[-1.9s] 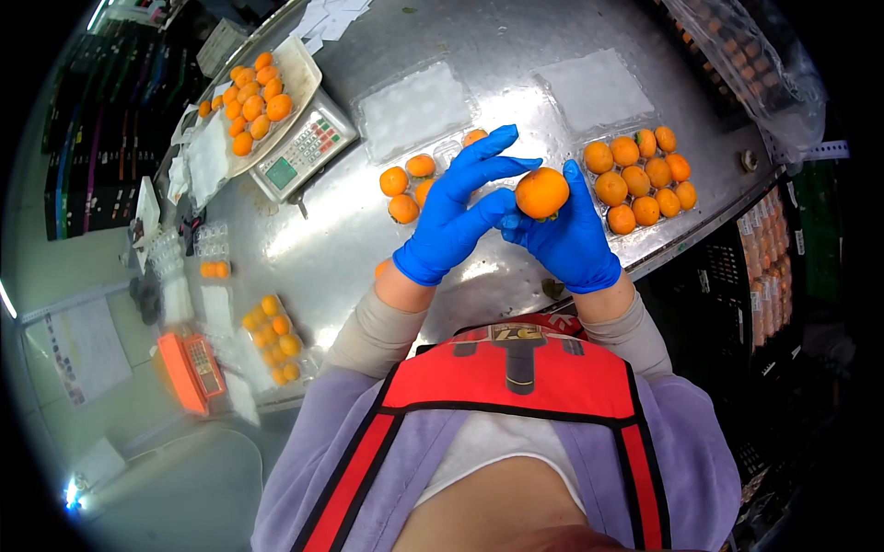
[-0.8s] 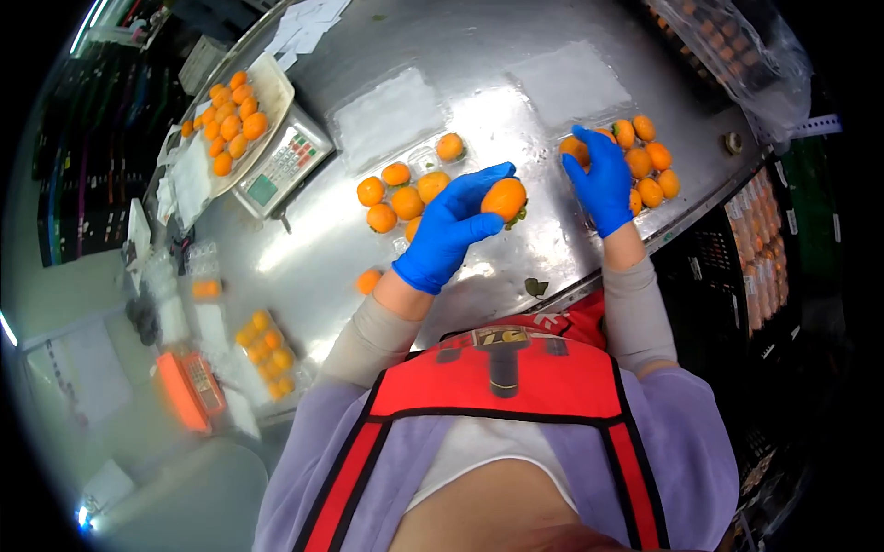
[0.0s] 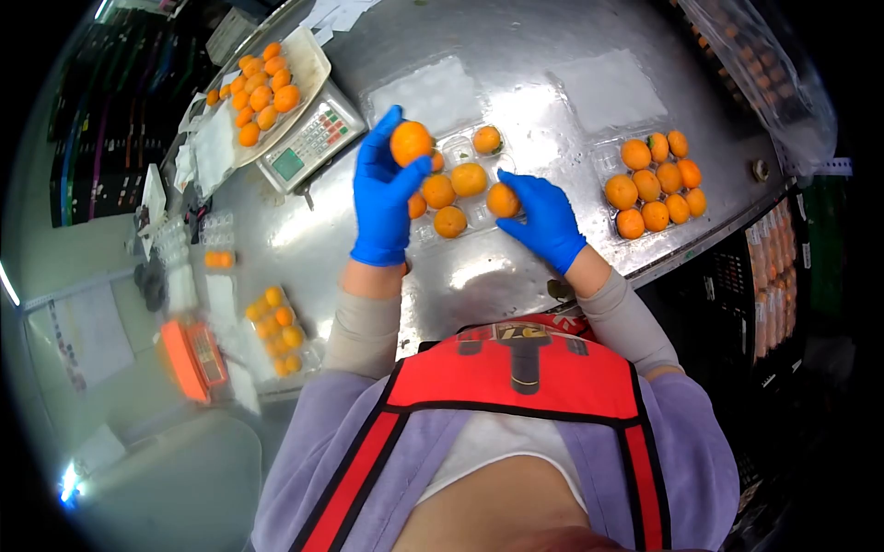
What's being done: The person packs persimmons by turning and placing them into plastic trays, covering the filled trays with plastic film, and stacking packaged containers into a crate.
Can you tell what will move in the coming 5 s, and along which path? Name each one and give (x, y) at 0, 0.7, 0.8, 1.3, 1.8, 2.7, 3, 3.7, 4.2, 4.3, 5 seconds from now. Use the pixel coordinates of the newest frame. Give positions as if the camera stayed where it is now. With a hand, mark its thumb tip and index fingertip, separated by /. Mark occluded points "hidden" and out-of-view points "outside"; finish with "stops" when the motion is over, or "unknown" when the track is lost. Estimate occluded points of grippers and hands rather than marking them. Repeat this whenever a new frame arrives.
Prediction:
orange persimmon: (410, 144) (505, 185) (520, 195) (612, 158) (605, 124) stops
orange persimmon: (503, 200) hidden hidden hidden (484, 209) stops
yellow-orange persimmon: (486, 139) (486, 139) (486, 139) (486, 139) (486, 139) (501, 142) (503, 153) (529, 186) (537, 182) (542, 180) (527, 179)
clear clamshell tray full of persimmons: (646, 168) (646, 168) (646, 168) (646, 168) (647, 173) (637, 151) stops
left hand: (427, 159)/(394, 115) (510, 201)/(508, 148) (516, 209)/(532, 160) (529, 215)/(525, 152) (416, 175)/(389, 138) (504, 156)/(499, 122) (495, 170)/(505, 121) (531, 222)/(520, 129) (526, 215)/(511, 126) (524, 217)/(501, 119) (530, 216)/(500, 123)
right hand: (504, 218)/(503, 172) (516, 207)/(530, 162) (511, 219)/(525, 170) (605, 162)/(618, 138) (632, 244)/(637, 239) (563, 193)/(569, 198) (566, 179)/(568, 157) (564, 204)/(563, 171) (538, 212)/(566, 129) (537, 209)/(577, 133) (555, 215)/(595, 126)

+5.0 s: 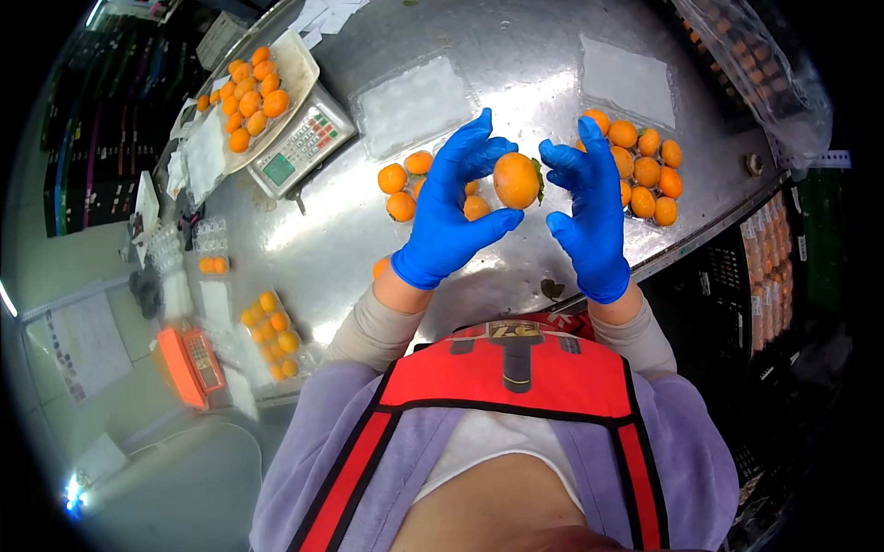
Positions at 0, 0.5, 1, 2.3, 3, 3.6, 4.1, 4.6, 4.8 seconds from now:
yellow-orange persimmon: (517, 181) (523, 187) (531, 153) (560, 239) stops
left hand: (520, 218)/(488, 125) (518, 222)/(512, 155) (537, 170)/(521, 126) (574, 181)/(574, 156) (550, 190)/(552, 160) (358, 198)/(342, 176) (395, 207)/(389, 193) (412, 166)/(394, 144) (443, 162)/(421, 153)
right hand: (545, 217)/(585, 125) (521, 214)/(549, 133) (584, 162)/(604, 133) (640, 201)/(648, 182) (642, 149)/(645, 128) (651, 150)/(654, 138) (686, 197)/(685, 189) (674, 194)/(672, 190) (672, 186)/(670, 178)

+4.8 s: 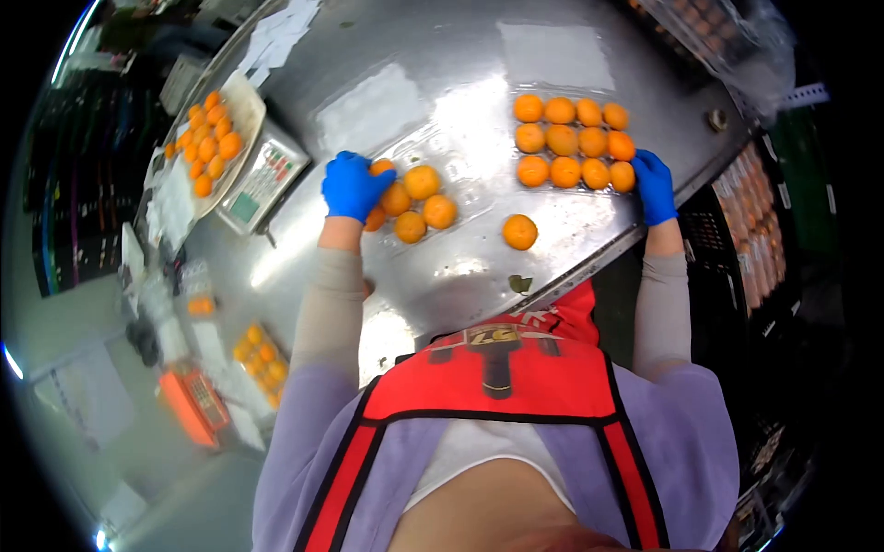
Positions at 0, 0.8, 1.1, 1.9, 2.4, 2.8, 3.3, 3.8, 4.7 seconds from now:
orange persimmon: (383, 168) (398, 158) (431, 159) (484, 173) (489, 175) (510, 185) (516, 193) (503, 183) (514, 184)
deep orange persimmon: (620, 146) (620, 146) (620, 146) (618, 142) (566, 204) (551, 217) (539, 220) stops
left hand: (392, 176)/(371, 171) (398, 168)/(393, 151) (431, 174)/(423, 145) (491, 202)/(482, 153) (500, 201)/(486, 153) (515, 209)/(506, 160) (510, 217)/(511, 167) (504, 216)/(500, 152) (495, 215)/(486, 198)
right hand: (633, 158)/(629, 150) (559, 147)/(568, 122) (620, 144)/(627, 124) (616, 152)/(625, 126) (569, 221)/(579, 191) (540, 229)/(552, 192) (539, 191)/(543, 161) (538, 208)/(549, 151) (505, 214)/(531, 159)

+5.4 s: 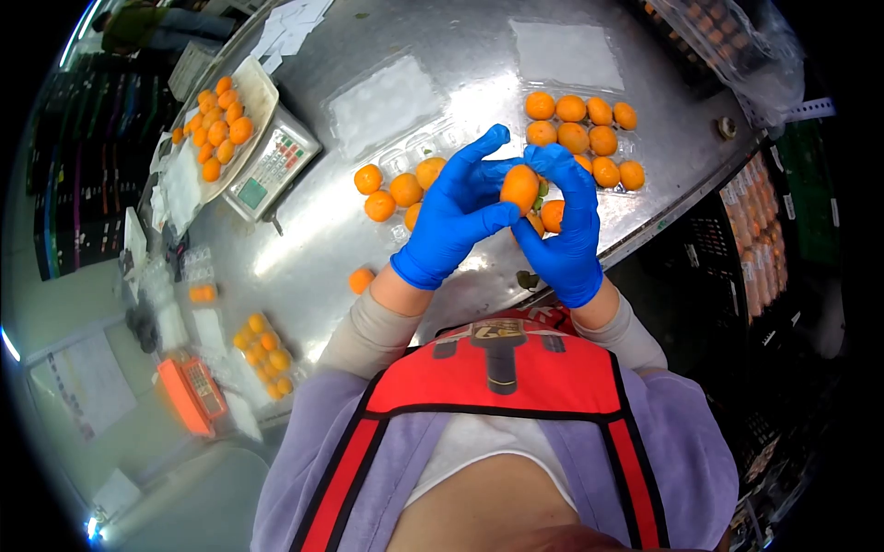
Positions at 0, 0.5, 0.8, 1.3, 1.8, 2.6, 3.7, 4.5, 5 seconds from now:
orange persimmon: (519, 189) (521, 197) (518, 192) (526, 186) (530, 190) (504, 206) (495, 197) (551, 209) (511, 205)
left hand: (518, 216)/(501, 139) (521, 232)/(503, 147) (520, 227)/(505, 149) (502, 202)/(501, 153) (472, 195)/(477, 157) (469, 164)/(477, 153) (497, 226)/(489, 156) (445, 195)/(442, 149) (491, 222)/(482, 151)
right hand: (515, 214)/(545, 159) (535, 204)/(536, 166) (564, 168)/(567, 140) (514, 214)/(545, 142) (521, 221)/(548, 140) (504, 221)/(524, 161) (539, 209)/(504, 159) (601, 210)/(503, 157) (511, 230)/(529, 158)

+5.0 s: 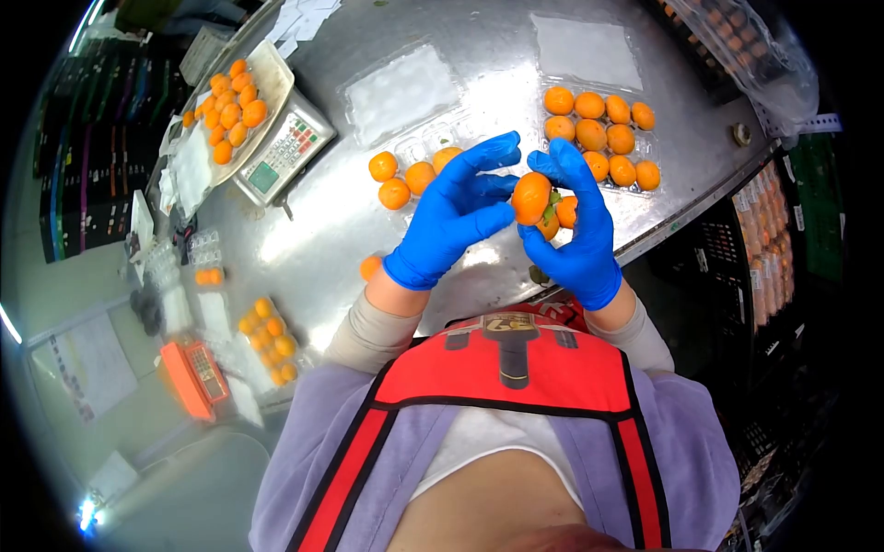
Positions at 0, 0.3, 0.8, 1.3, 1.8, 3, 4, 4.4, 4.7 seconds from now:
orange persimmon: (532, 197) (523, 198) (494, 189) (402, 196) (220, 268) (206, 255) stops
left hand: (512, 213)/(504, 141) (523, 229)/(515, 148) (501, 216)/(481, 138) (410, 212)/(374, 146) (224, 262)/(204, 272) (209, 241)/(189, 248) (447, 231)/(441, 185) (550, 238)/(546, 206) (542, 248)/(553, 210)
right hand: (530, 222)/(552, 150) (527, 227)/(544, 162) (532, 213)/(556, 131) (437, 175)/(436, 121) (404, 172)/(395, 140) (469, 136)/(465, 115) (577, 226)/(587, 192) (569, 228)/(579, 193) (567, 228)/(578, 194)

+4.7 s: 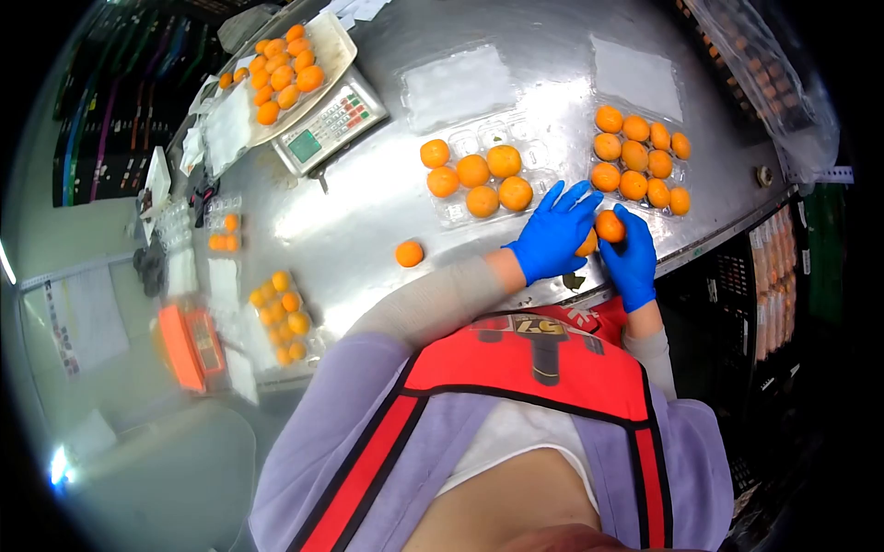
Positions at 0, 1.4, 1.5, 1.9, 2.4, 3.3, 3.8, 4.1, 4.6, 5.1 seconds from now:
yellow-orange persimmon: (586, 241) (394, 306) stops
deep orange persimmon: (609, 226) (574, 185) (574, 185) (574, 185) (574, 185) (574, 185) (574, 185) (574, 185) (574, 185) hidden
orange persimmon: (409, 254) (409, 254) (409, 254) (409, 254) (409, 254) (365, 258) (344, 260) (331, 263) (319, 266) (444, 204)
clear clamshell tray full of persimmons: (641, 146) (641, 146) (641, 146) (641, 146) (638, 149) (584, 165) (562, 165) (549, 187) (461, 226) (421, 278)
clear clamshell tray partly filled with persimmons: (479, 152) (480, 153) (479, 152) (492, 175) (493, 183) (436, 228) (417, 231) stops
left hand: (580, 255)/(595, 219) (411, 168)/(398, 162) (410, 163)/(416, 166) (429, 194)/(441, 207) (434, 208)/(444, 218) (374, 241)/(386, 237) (354, 262)/(339, 243) (340, 261)/(318, 252) (320, 278)/(307, 241) (467, 229)/(438, 184)
right hand: (604, 239)/(618, 208) (627, 218)/(634, 196) (627, 216)/(634, 195) (638, 222)/(644, 205) (695, 193)/(698, 182) (636, 204)/(626, 187) (621, 185)/(606, 172) (606, 194)/(592, 177) (522, 222)/(511, 204) (463, 202)/(444, 138)

